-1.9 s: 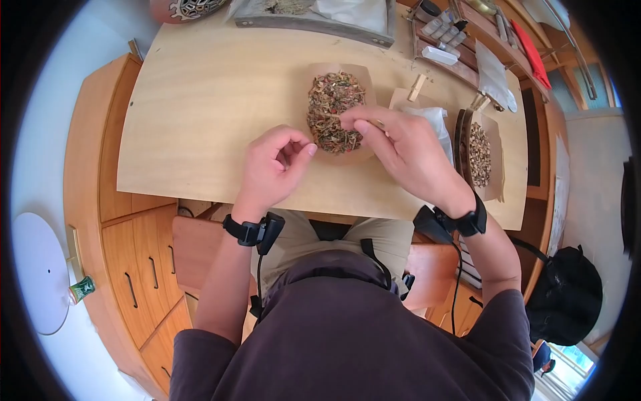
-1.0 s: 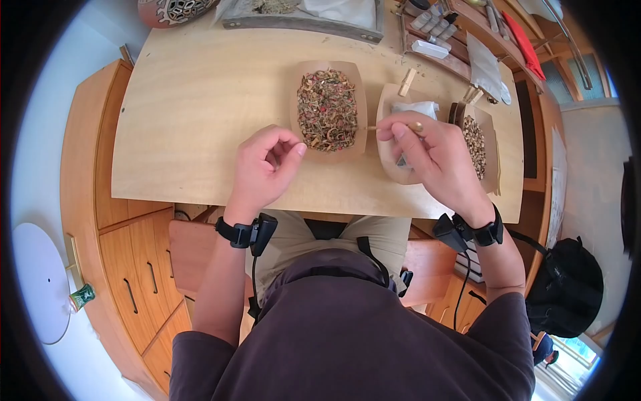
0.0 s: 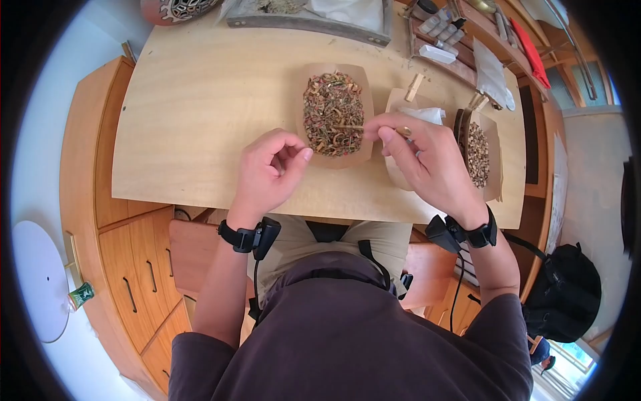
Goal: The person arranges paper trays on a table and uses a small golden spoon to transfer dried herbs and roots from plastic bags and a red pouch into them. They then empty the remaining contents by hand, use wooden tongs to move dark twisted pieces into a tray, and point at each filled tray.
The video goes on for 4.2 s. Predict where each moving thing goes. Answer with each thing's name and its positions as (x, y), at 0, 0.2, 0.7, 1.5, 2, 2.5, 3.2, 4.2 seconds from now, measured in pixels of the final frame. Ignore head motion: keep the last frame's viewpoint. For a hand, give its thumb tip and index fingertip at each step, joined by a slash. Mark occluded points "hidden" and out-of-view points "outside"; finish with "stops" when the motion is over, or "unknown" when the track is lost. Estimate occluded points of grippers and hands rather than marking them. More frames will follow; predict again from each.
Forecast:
small golden spoon: (371, 128) (381, 109) (359, 97) (439, 138) (490, 201) (497, 248) (507, 234) (496, 217)
paper tray of colorful mixed dried herbs: (334, 114) (333, 115) (334, 114) (337, 114) (338, 113) (327, 94) (495, 153) (497, 164)
left hand: (306, 150)/(301, 153) (306, 150)/(301, 153) (306, 150)/(301, 153) (304, 146)/(294, 156) (304, 126)/(295, 149) (288, 114)/(289, 130) (483, 157)/(469, 167) (477, 190)/(463, 196)
right hand: (384, 131)/(374, 123) (391, 112)/(382, 108) (375, 98)/(364, 93) (466, 153)/(445, 138) (512, 214)/(496, 203) (521, 225)/(501, 239) (508, 231)/(491, 246) (496, 213)/(481, 223)

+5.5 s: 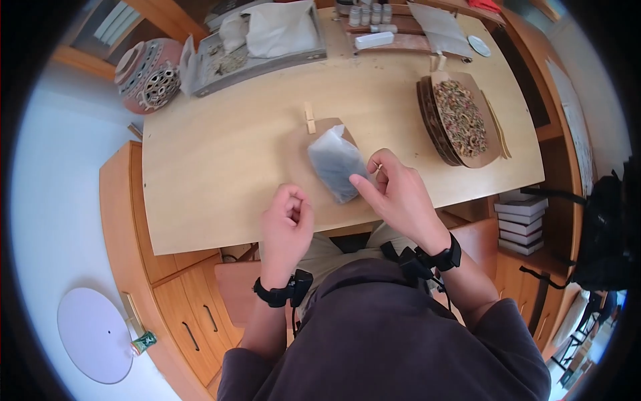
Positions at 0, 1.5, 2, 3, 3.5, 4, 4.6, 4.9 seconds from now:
small golden spoon: (380, 170) (385, 190) (398, 186) (432, 172) (449, 166) (446, 159) (387, 122) (356, 106)
brown paper tray with a clothespin, for dark twisted pieces: (329, 165) (328, 169) (328, 169) (328, 169) (328, 169) (328, 169) (328, 169) (315, 166)
translucent plastic bag: (335, 163) (312, 186) (333, 170) (357, 163) (371, 161) (365, 173) (349, 152) (331, 147)
bunch of dark twisted pieces: (340, 172) (326, 203) (349, 183) (384, 173) (405, 166) (401, 173) (362, 156) (340, 153)
left hand: (306, 201)/(303, 199) (312, 194)/(304, 161) (304, 164)/(306, 142) (292, 177)/(290, 172) (309, 198)/(307, 186) (312, 203)/(312, 171) (322, 212)/(311, 189) (310, 208)/(290, 180)
right hand: (359, 181)/(375, 178) (360, 193)/(362, 200) (360, 191)/(355, 175) (389, 172)/(382, 155) (403, 167)/(399, 155) (400, 174)/(395, 166) (363, 149)/(369, 141) (337, 144)/(348, 129)

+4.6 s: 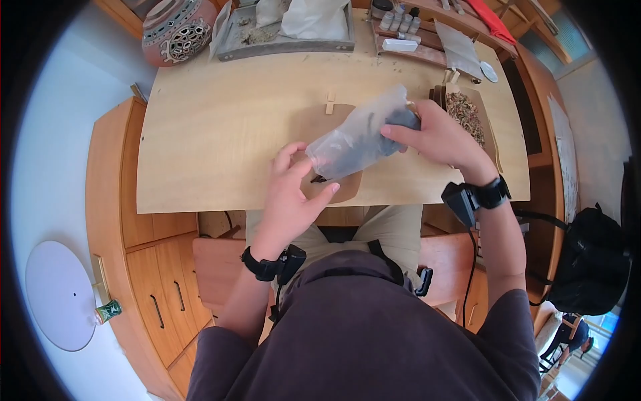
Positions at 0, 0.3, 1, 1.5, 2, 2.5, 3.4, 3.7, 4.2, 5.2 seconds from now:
small golden spoon: (409, 111) (383, 93) (376, 85) (377, 86) (400, 55) (477, 44) (457, 155) (477, 169) (552, 138) hidden
brown paper tray with a clothespin, for dark twisted pieces: (327, 155) (323, 148) (331, 148) (335, 148) (334, 148) (332, 144) (324, 139) (324, 140) stops
translucent plastic bag: (363, 136) (346, 130) (341, 130) (337, 127) (356, 84) (379, 62) (415, 118) (438, 113) (509, 51) (500, 22)
bunch of dark twisted pieces: (373, 143) (352, 137) (342, 137) (332, 141) (316, 145) (332, 139) (339, 130) stops
left hand: (331, 186)/(323, 162) (318, 182)/(304, 151) (328, 185)/(297, 141) (332, 196)/(297, 137) (330, 194)/(296, 137) (322, 186)/(291, 134) (322, 182)/(290, 137) (325, 183)/(290, 138) (324, 186)/(291, 139) (327, 188)/(299, 143)
right hand: (384, 131)/(387, 127) (362, 122)/(369, 114) (368, 100)/(384, 102) (355, 101)/(372, 101) (363, 65)/(381, 67) (435, 43)/(438, 51) (429, 146)/(431, 154) (456, 147)/(459, 151) (544, 95)/(543, 105) (515, 78)/(511, 78)

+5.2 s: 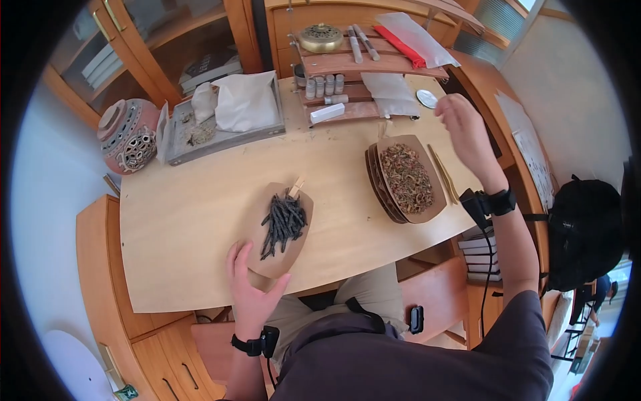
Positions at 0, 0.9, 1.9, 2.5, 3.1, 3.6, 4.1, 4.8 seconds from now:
brown paper tray with a clothespin, for dark twisted pieces: (278, 231) (281, 230) (278, 230) (284, 234) (293, 231) (301, 240) stops
bunch of dark twisted pieces: (283, 223) (285, 221) (285, 221) (287, 222) (288, 222) (291, 232) (287, 232) (292, 243)
wooden tongs: (444, 174) (444, 174) (447, 171) (481, 227) (381, 250) (341, 242) (325, 246) (338, 246)
left hand: (285, 277)/(250, 244) (285, 278)/(252, 245) (281, 277)/(248, 241) (269, 263)/(262, 248) (263, 236)/(246, 214) (263, 250)/(249, 235) (275, 259)/(275, 210) (273, 268)/(266, 234)
right hand: (444, 107)/(440, 108) (377, 107)/(364, 91) (449, 178)/(453, 172) (486, 218)/(477, 203) (389, 264)/(386, 242) (356, 251)/(348, 237) (348, 251)/(336, 239) (362, 246)/(352, 239)

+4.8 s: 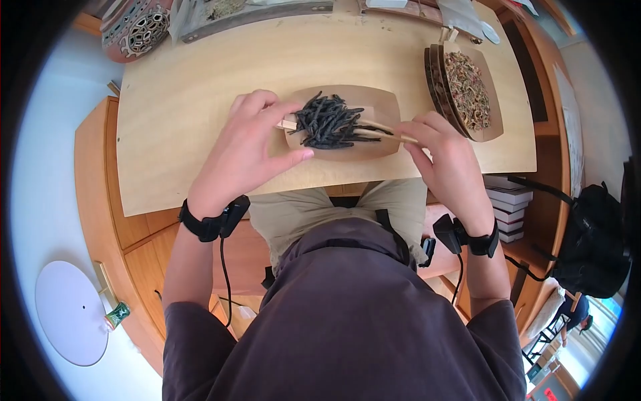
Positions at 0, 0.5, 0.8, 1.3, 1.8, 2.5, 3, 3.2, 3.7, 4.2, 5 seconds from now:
bunch of dark twisted pieces: (330, 122) (342, 123) (343, 123) (345, 124) (349, 125) (346, 125) (340, 125) (343, 126) (341, 124) (336, 126) (346, 131)
wooden tongs: (391, 133) (403, 115) (388, 109) (398, 112) (412, 106) (400, 98) (366, 109) (372, 109) (371, 111) (347, 102) (361, 112)
left hand: (298, 151)/(297, 107) (329, 143)/(331, 103) (329, 143)/(334, 120) (328, 129)/(334, 112) (332, 143)/(346, 124) (337, 142)/(341, 116) (330, 144)/(329, 106) (333, 144)/(337, 109) (333, 134)/(328, 119) (338, 139)/(334, 110) (334, 145)/(342, 116)
right hand: (415, 144)/(404, 133) (400, 142)/(411, 120) (393, 134)/(401, 129) (403, 135)/(410, 134) (415, 124)/(422, 124) (405, 119)/(410, 120) (378, 127)/(382, 118) (383, 127)/(387, 118) (380, 130)/(386, 128) (359, 117)/(355, 96) (370, 142)/(370, 114)

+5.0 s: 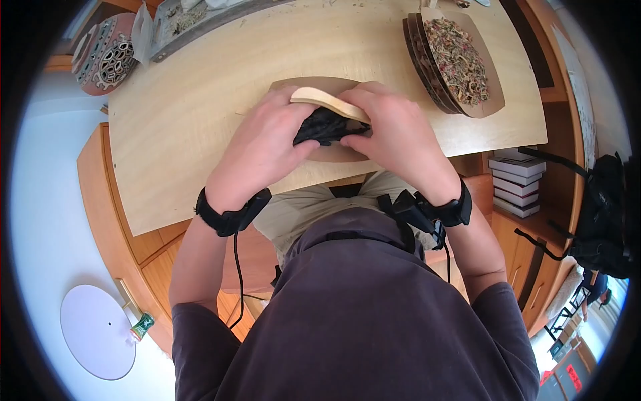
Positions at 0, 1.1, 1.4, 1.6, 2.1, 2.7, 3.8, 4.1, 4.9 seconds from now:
brown paper tray with a clothespin, for dark twisted pieces: (325, 118) (325, 118) (325, 118) (325, 118) (325, 118) (325, 118) (326, 106) (313, 106) (280, 83)
bunch of dark twisted pieces: (324, 125) (322, 122) (323, 121) (330, 124) (339, 119) (328, 118) (323, 108) (307, 107) (269, 83)
wooden tongs: (335, 103) (353, 106) (360, 104) (356, 109) (553, 107) (507, 92) stops
left hand: (312, 143)/(316, 111) (289, 134)/(294, 123) (297, 130)/(302, 110) (320, 138)/(322, 118) (337, 139)/(336, 124) (264, 138)/(260, 137) (269, 128)/(272, 124) (296, 151)/(282, 129) (260, 134)/(243, 104)
right hand: (352, 134)/(347, 103) (362, 133)/(370, 122) (362, 132)/(367, 113) (363, 131)/(368, 110) (514, 103)/(520, 93) (513, 97)/(521, 86) (392, 116)/(397, 100) (358, 122)/(361, 115) (305, 112)/(320, 99)

